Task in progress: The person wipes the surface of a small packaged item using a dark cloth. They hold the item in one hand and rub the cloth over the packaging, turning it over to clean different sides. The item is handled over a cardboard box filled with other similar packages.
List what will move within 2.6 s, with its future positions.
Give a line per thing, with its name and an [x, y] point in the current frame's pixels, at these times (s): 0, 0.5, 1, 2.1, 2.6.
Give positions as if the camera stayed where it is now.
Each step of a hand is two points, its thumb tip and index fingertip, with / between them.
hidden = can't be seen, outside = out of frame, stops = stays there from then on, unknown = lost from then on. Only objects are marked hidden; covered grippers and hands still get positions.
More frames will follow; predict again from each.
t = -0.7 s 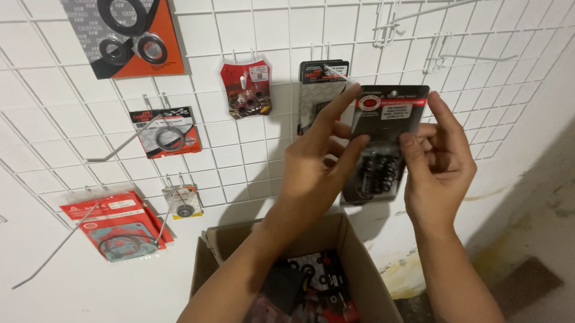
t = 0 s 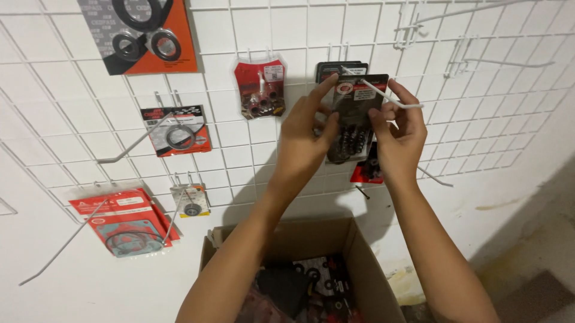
black blister pack of springs: [356, 118] [341, 108] [343, 92] hidden hidden
dark cloth: [284, 287] [284, 287] [284, 287] [288, 289] [296, 280]
left hand: [338, 116]/[336, 77] [323, 103]/[320, 69] [321, 121]/[313, 83] outside/[320, 321] outside
right hand: [371, 110]/[393, 83] [361, 99]/[379, 73] [362, 102]/[369, 81] [297, 290]/[306, 296] [306, 289]/[310, 274]

